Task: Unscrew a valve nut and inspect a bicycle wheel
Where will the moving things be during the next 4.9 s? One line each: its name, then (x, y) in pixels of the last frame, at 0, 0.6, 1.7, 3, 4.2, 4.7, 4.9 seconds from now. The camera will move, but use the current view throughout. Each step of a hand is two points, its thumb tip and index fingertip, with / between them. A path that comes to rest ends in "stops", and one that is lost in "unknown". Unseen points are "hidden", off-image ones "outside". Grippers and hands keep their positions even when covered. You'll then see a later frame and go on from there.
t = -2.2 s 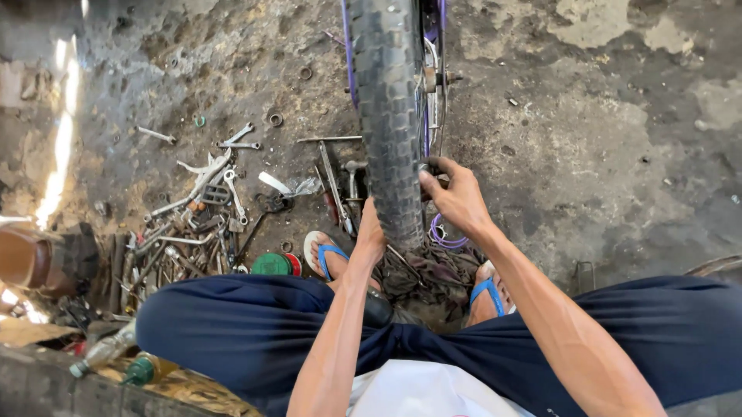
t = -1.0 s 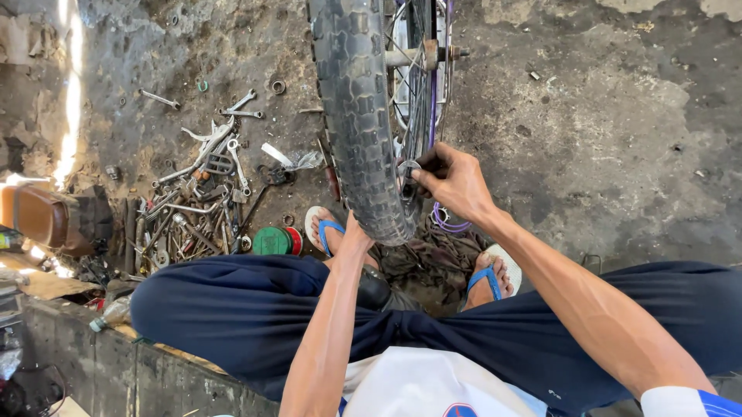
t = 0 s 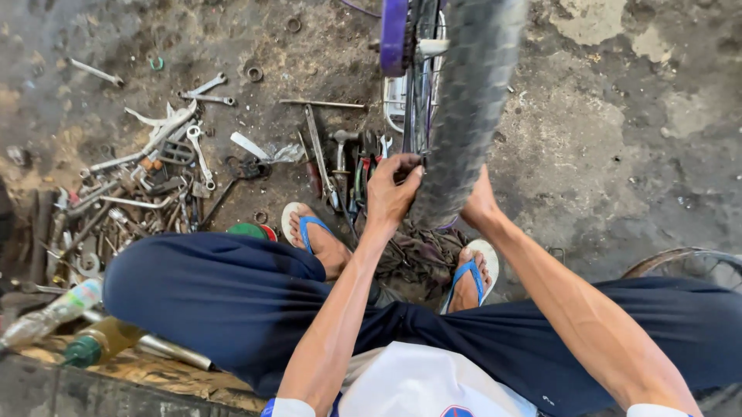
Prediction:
bicycle rear wheel with black tire: (466, 70) (503, 51) (480, 36) (477, 22) (463, 34) (452, 32) (453, 30)
small round metal spoke wrench: (429, 166) (426, 162) (426, 159) (448, 154) (415, 161) (403, 161) (408, 160)
right hand: (428, 161)/(434, 159) (422, 155)/(428, 147) (428, 164)/(440, 156) (446, 150)/(458, 143) (420, 155)/(424, 155) (402, 155)/(411, 143) (414, 156)/(420, 144)

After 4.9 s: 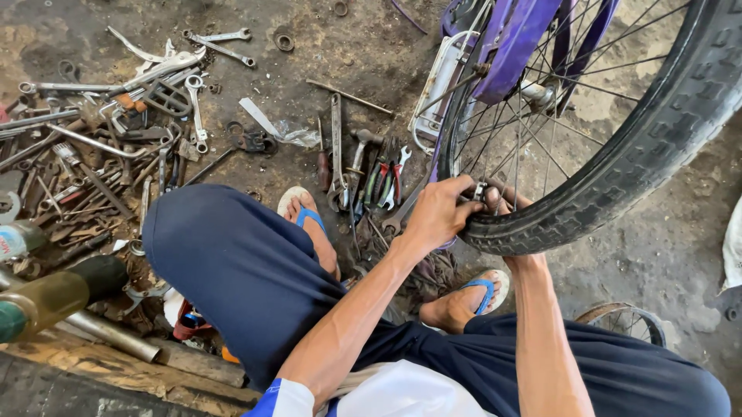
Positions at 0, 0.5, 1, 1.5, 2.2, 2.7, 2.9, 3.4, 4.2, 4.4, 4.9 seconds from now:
bicycle rear wheel with black tire: (577, 102) (576, 105) (583, 111) (580, 112) (591, 118) (593, 103) (591, 110) (583, 115) (584, 123) (617, 106) (626, 104)
left hand: (481, 209)/(477, 195) (481, 204)/(476, 204) (491, 197)/(485, 178) (486, 198)/(479, 184) (520, 186)/(526, 171) (575, 145)/(601, 128) (459, 210)/(479, 189) (461, 147)/(490, 128) (588, 86)/(618, 44) (600, 155)/(665, 110) (443, 175)/(475, 175)
right hand: (490, 190)/(487, 179) (498, 188)/(492, 188) (496, 191)/(492, 196) (505, 198)/(489, 209) (496, 192)/(499, 193) (620, 146)/(608, 155) (706, 117)/(672, 134) (496, 255)/(528, 238) (495, 280)/(495, 268) (581, 162)/(584, 147) (669, 92)/(672, 63)

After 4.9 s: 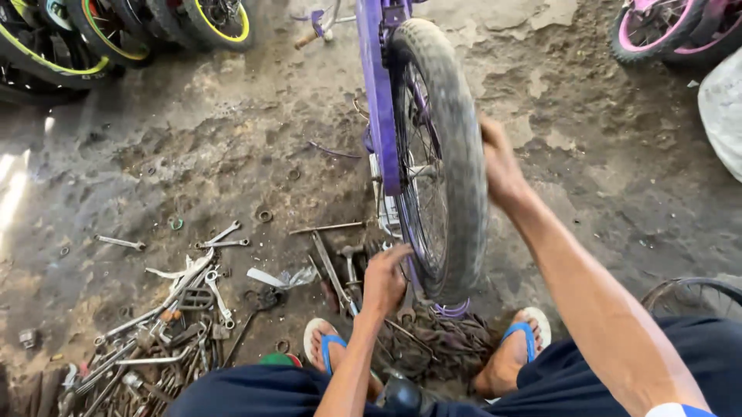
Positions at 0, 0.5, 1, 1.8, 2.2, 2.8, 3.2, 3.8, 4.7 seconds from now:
bicycle rear wheel with black tire: (438, 168) (431, 185) (431, 187) (417, 183) (424, 185) (423, 188) (423, 186) (425, 201) (420, 203)
left hand: (392, 267)/(414, 254) (398, 231)/(407, 210) (399, 253)/(405, 236) (388, 266)/(399, 252) (396, 272)/(407, 257) (432, 217)/(396, 180) (454, 312)/(417, 279) (470, 288)/(417, 249) (373, 218)/(382, 202)
right hand: (456, 147)/(440, 134) (463, 233)/(462, 228) (429, 162)/(421, 136) (462, 247)/(457, 249) (444, 161)/(432, 144) (435, 266)/(435, 261) (464, 228)/(453, 213) (454, 212)/(444, 209) (408, 145)/(422, 149)

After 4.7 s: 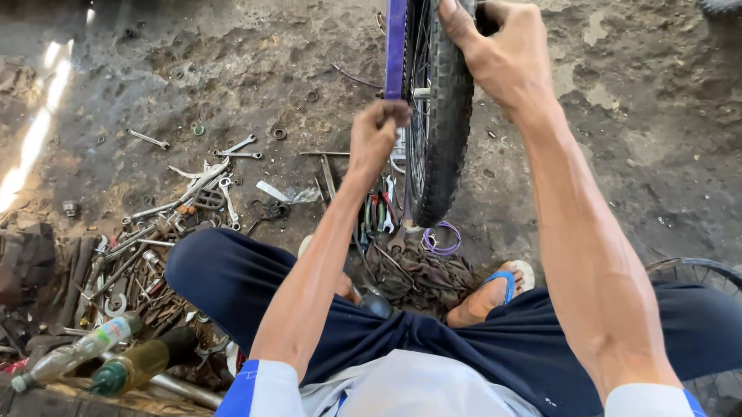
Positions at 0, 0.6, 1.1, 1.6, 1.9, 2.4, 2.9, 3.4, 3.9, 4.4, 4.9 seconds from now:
bicycle rear wheel with black tire: (441, 93) (440, 106) (435, 111) (431, 110) (444, 109) (444, 109) (435, 106) (408, 107) (435, 102) (476, 100) (494, 93)
left hand: (396, 123)/(408, 107) (468, 202)/(442, 169) (448, 238)/(421, 202) (404, 142)/(402, 121) (399, 173)/(404, 164) (404, 179)/(411, 167) (412, 169)/(416, 168) (394, 187)/(390, 177) (384, 149)/(373, 117) (398, 157)/(391, 134) (439, 181)/(444, 174)
right hand: (437, 14)/(454, 33) (476, 173)/(460, 194) (491, 159)/(462, 168) (477, 63)/(467, 92) (418, 191)/(454, 169) (456, 220)/(456, 214) (442, 186)/(441, 199) (431, 22)/(427, 18) (437, 180)/(444, 164) (461, 182)/(471, 173) (469, 171)/(458, 170)

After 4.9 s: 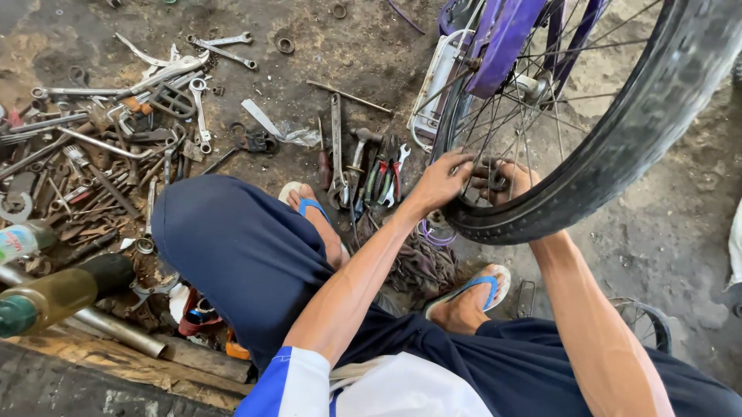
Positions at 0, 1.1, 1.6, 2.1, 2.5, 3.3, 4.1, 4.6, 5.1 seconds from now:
bicycle rear wheel with black tire: (574, 95) (548, 93) (539, 91) (536, 92) (532, 94) (539, 81) stops
small round metal spoke wrench: (496, 180) (483, 176) (475, 170) (462, 178) (461, 175) (491, 167) (464, 169) stops
left hand: (470, 167)/(473, 159) (461, 163)/(464, 162) (459, 188)/(463, 174) (451, 183)/(455, 167) (450, 184)/(455, 169) (446, 177)/(452, 164) (455, 176)/(455, 164) (463, 181)/(460, 161) (463, 184)/(459, 172)
right hand: (504, 167)/(490, 160) (487, 166)/(485, 162) (479, 168)/(482, 162) (469, 173)/(478, 167) (465, 175)/(474, 167) (499, 163)/(499, 165) (464, 169)/(476, 157) (465, 169)/(475, 161) (466, 166)/(465, 166)

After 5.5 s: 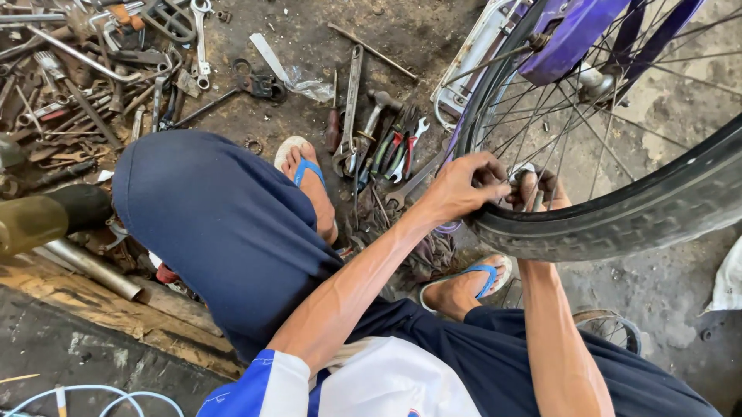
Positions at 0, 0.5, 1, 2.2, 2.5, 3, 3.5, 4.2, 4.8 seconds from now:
small round metal spoke wrench: (521, 174) (503, 180) (500, 181) (493, 174) (501, 180) (503, 182) (503, 172) (498, 172) (495, 175)
left hand: (507, 193)/(505, 177) (494, 190)/(495, 174) (496, 192)/(495, 180) (488, 181)/(490, 168) (494, 188)/(495, 173) (495, 195)/(497, 187) (491, 194)/(492, 190) (490, 178)/(491, 164) (489, 179)/(492, 164)
right hand: (531, 175)/(534, 175) (510, 181)/(521, 180) (507, 182)/(510, 179) (497, 179)/(510, 174) (507, 190)/(518, 178) (500, 179)/(501, 173) (514, 172)/(519, 178) (507, 178)/(510, 176) (500, 179)/(504, 182)

